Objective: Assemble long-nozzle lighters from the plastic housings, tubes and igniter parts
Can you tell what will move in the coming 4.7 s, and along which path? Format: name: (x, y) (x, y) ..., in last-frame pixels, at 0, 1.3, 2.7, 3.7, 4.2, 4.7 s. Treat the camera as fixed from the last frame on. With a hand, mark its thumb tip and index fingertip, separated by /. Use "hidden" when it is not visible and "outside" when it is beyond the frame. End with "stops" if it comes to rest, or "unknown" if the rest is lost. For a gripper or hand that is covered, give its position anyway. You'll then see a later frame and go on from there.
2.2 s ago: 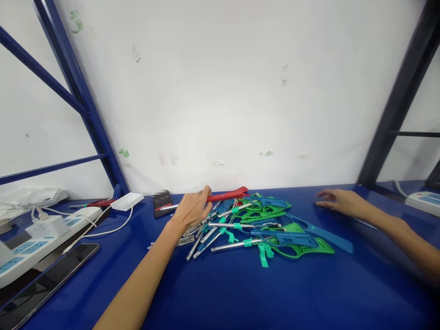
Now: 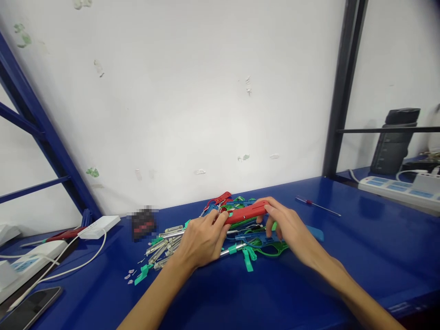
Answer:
red lighter body with metal nozzle: (244, 214) (245, 214) (246, 213) (256, 211) (260, 209) (263, 209)
left hand: (227, 225)/(228, 217) (227, 224)/(228, 219) (227, 223)/(227, 222) (235, 225)/(235, 214) (234, 226)/(239, 213) (236, 228)/(240, 213)
right hand: (264, 202)/(253, 207) (268, 199)/(253, 208) (266, 199)/(254, 202) (285, 196)/(280, 195) (287, 195)/(282, 194) (293, 194)/(287, 194)

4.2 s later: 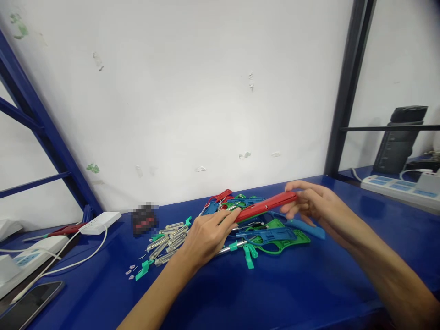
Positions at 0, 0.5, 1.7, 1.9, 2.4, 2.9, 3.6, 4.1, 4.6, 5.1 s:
red lighter body with metal nozzle: (262, 207) (265, 207) (257, 210) (256, 210) (254, 208) (254, 208) (254, 206) (254, 204) (258, 209) (254, 205)
red housing cover half: hidden hidden hidden hidden hidden hidden hidden hidden (262, 221) (254, 216)
left hand: (235, 224)/(240, 210) (237, 225)/(242, 211) (211, 226)/(234, 209) (210, 227)/(231, 210) (209, 227)/(230, 208) (211, 223)/(231, 207) stops
right hand: (290, 193)/(285, 192) (296, 192)/(290, 192) (287, 197)/(279, 198) (285, 198)/(274, 199) (283, 198)/(271, 198) (281, 203)/(266, 201) (283, 200)/(268, 202) (282, 195)/(267, 197) (278, 201)/(273, 204) (275, 203)/(268, 198)

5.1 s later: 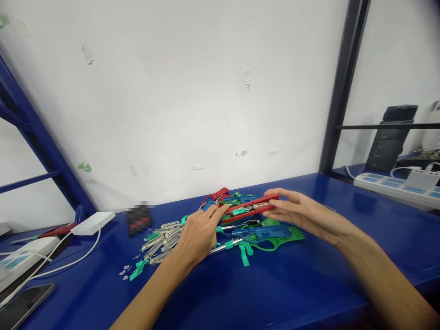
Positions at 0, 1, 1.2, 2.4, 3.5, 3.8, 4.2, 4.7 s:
red lighter body with metal nozzle: (249, 204) (247, 208) (248, 206) (242, 201) (245, 204) (226, 190) (240, 197) (244, 202)
red housing cover half: (249, 214) (251, 222) (251, 224) (277, 210) (304, 230) stops
small clear gas canister: hidden hidden hidden (239, 238) (245, 244) (260, 264) (258, 242) (271, 215)
mint green plastic trigger: (239, 212) (238, 218) (238, 218) (230, 210) (232, 211) (215, 198) (227, 205) (232, 211)
left hand: (207, 220)/(227, 206) (228, 220)/(228, 222) (225, 218)/(225, 225) (216, 210)/(217, 218) (217, 210)/(218, 212) (203, 201)/(205, 204) (211, 206)/(214, 207) (217, 211)/(219, 212)
right hand: (270, 201)/(263, 196) (267, 197)/(256, 201) (266, 198)/(257, 200) (277, 195)/(280, 194) (230, 240)/(244, 254) (239, 254)/(258, 272) (245, 234)/(258, 250) (248, 214)/(250, 211)

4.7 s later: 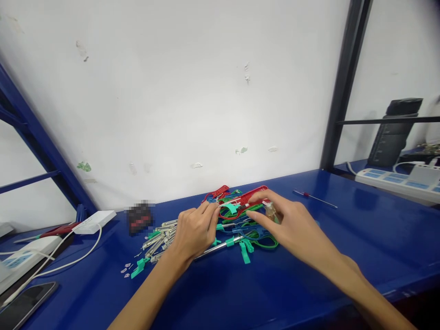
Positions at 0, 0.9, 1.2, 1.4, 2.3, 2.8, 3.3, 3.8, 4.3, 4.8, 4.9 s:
red lighter body with metal nozzle: (244, 199) (247, 203) (248, 203) (250, 204) (252, 210) (237, 213) (236, 207) (245, 222) hidden hidden hidden
small clear gas canister: (271, 212) (263, 217) (262, 219) (262, 219) (257, 225) (270, 219) (285, 197) (267, 200) (247, 221) (243, 227) (244, 230)
mint green plastic trigger: (232, 208) (234, 213) (234, 213) (235, 214) (235, 223) (245, 215) (266, 211) hidden hidden hidden hidden
left hand: (217, 209)/(219, 209) (220, 212)/(223, 212) (220, 212)/(223, 212) (222, 213)/(224, 213) (224, 215)/(226, 217) (222, 213)/(223, 215) (219, 215)/(215, 215) (229, 222)/(228, 214) (232, 220)/(237, 216) (233, 221)/(234, 230) (234, 220)/(232, 234)
right hand: (248, 211)/(250, 209) (241, 216)/(242, 210) (240, 218)/(240, 212) (239, 219)/(238, 210) (239, 226)/(240, 221) (248, 215)/(250, 216) (269, 196)/(273, 193) (254, 207)/(257, 203) (237, 227)/(248, 229) (238, 231)/(234, 233) (236, 235)/(234, 236)

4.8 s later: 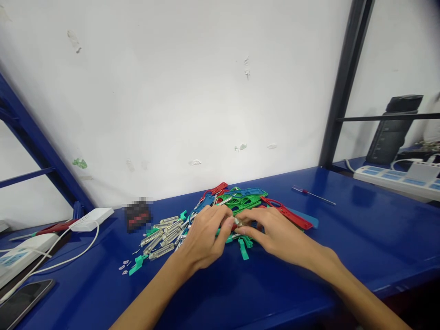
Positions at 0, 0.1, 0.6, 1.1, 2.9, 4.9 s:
small clear gas canister: (242, 224) (242, 227) (242, 224) (253, 221) (249, 209) hidden
left hand: (231, 218)/(232, 227) (233, 217)/(230, 231) (235, 209)/(227, 228) (211, 192)/(203, 212) (178, 210)/(175, 205) unknown
right hand: (236, 228)/(233, 230) (235, 232)/(233, 233) (237, 228)/(236, 232) (246, 219)/(241, 221) (241, 217)/(237, 206) (310, 175)/(313, 171)

